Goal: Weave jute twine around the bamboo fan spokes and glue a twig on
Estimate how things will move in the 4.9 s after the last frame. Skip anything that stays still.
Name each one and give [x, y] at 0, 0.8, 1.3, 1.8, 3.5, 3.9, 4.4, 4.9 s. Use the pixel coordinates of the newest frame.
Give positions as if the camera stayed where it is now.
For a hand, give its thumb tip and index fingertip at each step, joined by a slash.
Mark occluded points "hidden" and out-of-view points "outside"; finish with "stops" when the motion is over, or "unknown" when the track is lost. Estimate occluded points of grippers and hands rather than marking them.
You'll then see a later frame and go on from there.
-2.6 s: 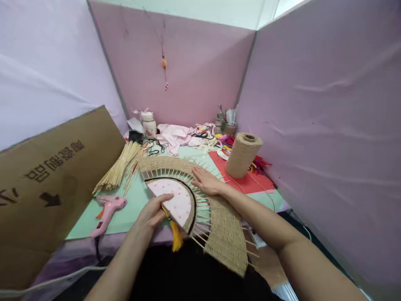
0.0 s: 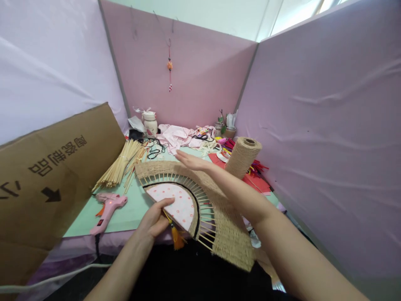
jute-woven bamboo fan: [200, 178] [189, 175] [186, 172] [186, 173] [191, 164] stops
left hand: [176, 200]/[178, 192] [166, 206]/[170, 196] [167, 206]/[171, 196] [168, 206]/[172, 196] [162, 180]/[165, 174] [166, 185]/[169, 177] stops
right hand: [181, 159]/[177, 152] [191, 195]/[198, 180] [187, 189]/[194, 174] [185, 182]/[192, 169] [208, 213]/[207, 189] [200, 210]/[203, 186] [194, 198]/[197, 178] [195, 215]/[198, 186]

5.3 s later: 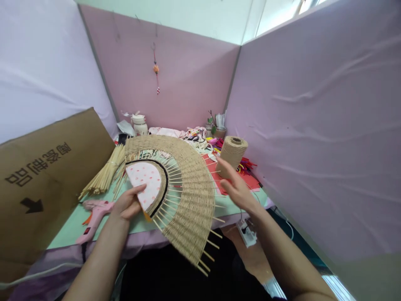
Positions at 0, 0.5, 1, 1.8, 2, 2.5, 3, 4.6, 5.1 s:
jute-woven bamboo fan: [188, 166] [190, 144] [185, 135] [192, 138] [194, 138] [197, 141] [185, 153] [178, 156] [172, 161]
loose jute twine strand: [227, 166] [217, 130] [193, 109] [181, 101] [183, 103] [181, 99] [171, 103] [164, 123] [160, 125]
left hand: [148, 187]/[151, 177] [151, 168]/[156, 161] [159, 171]/[159, 166] [165, 177]/[165, 172] [165, 177]/[166, 170] [167, 178]/[172, 173] [168, 173]/[168, 168] [154, 135]/[153, 124] [162, 160]/[158, 144]
right hand: [218, 181]/[215, 161] [215, 124]/[211, 126] [189, 102]/[187, 104] [171, 102]/[173, 100] [174, 109]/[176, 107] [170, 96]/[180, 102] [166, 99]/[170, 106] [155, 128]/[162, 128] unknown

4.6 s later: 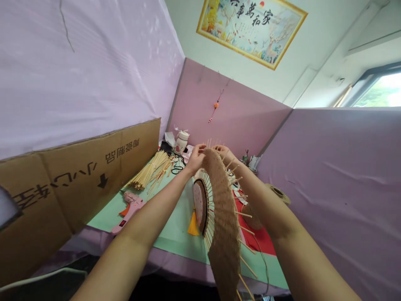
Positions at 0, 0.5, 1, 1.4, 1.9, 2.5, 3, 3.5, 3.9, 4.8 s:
jute-woven bamboo fan: [218, 182] [216, 186] [209, 187] [213, 179] [208, 168] [199, 122] [209, 118] [289, 46] [231, 173] [224, 170]
loose jute twine strand: [216, 148] [213, 148] [210, 148] [213, 134] [236, 122] [248, 133] [272, 174] [315, 195] [302, 249] [257, 190]
left hand: [205, 155]/[207, 146] [208, 181]/[208, 165] [204, 211]/[199, 195] [203, 207]/[199, 195] [199, 188]/[205, 189] [202, 165]/[197, 160] [201, 157]/[197, 151] [218, 110]/[214, 105] [200, 174]/[204, 172] [192, 176]/[197, 175]

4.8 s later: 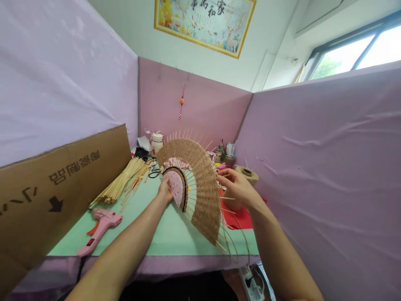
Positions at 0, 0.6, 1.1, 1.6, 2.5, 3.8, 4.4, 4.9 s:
jute-woven bamboo fan: [199, 164] [198, 162] [201, 173] [200, 174] [203, 176] stops
loose jute twine strand: [219, 176] [217, 175] [219, 178] [217, 180] [229, 191] [271, 198] [225, 182] [232, 174]
left hand: [169, 176]/[175, 174] [173, 180]/[174, 176] [202, 157]/[206, 141] [205, 159]/[208, 154] [209, 164]/[210, 158] stops
right hand: [218, 175]/[218, 176] [216, 179]/[208, 172] [218, 182]/[215, 177] [217, 181]/[217, 176] [227, 192]/[230, 188] [290, 199]/[293, 201] [226, 179]/[226, 183] [232, 174]/[231, 176]

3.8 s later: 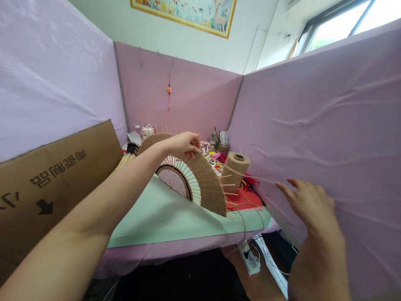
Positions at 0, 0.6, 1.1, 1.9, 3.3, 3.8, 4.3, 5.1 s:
jute-woven bamboo fan: [194, 164] [193, 164] [194, 164] [193, 164] [185, 159] [185, 153] stops
loose jute twine strand: [260, 180] [215, 169] [220, 160] [224, 165] [226, 194] [233, 182] [242, 184] [237, 190]
left hand: [199, 151]/[198, 149] [197, 153]/[199, 149] [199, 153]/[198, 150] [200, 152]/[199, 148] [204, 159]/[212, 141] [215, 169]/[212, 149] [216, 168]/[213, 150] [217, 166]/[213, 151]
right hand: [277, 179]/[281, 180] [215, 167]/[216, 170] [220, 160]/[220, 162] [226, 164]/[223, 167] [215, 183]/[211, 180] [233, 182]/[232, 183] [244, 185]/[242, 188] [236, 188]/[236, 191]

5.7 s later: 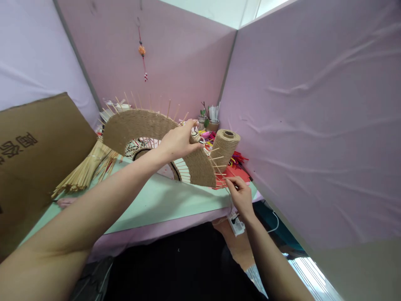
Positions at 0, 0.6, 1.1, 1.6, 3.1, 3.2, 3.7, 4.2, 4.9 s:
jute-woven bamboo fan: [162, 129] [161, 128] [168, 130] [165, 130] [167, 126] [170, 126] [184, 141] [188, 146] [188, 146]
loose jute twine strand: [226, 179] [223, 189] [222, 191] [224, 191] [205, 190] [204, 192] [196, 202] [192, 202] [204, 199]
left hand: [202, 145]/[198, 126] [200, 146]/[197, 124] [208, 164]/[216, 149] [208, 158]/[202, 154] [208, 153]/[202, 148] [210, 154]/[204, 149] [212, 164]/[208, 161] [179, 191]/[172, 186] [198, 195]/[197, 196]
right hand: [226, 179]/[224, 180] [209, 180]/[210, 180] [207, 179]/[202, 175] [226, 193]/[222, 190] [204, 192]/[201, 191] [203, 194]/[201, 195] [197, 205]/[193, 205] [195, 207]/[192, 204] [210, 201]/[208, 205]

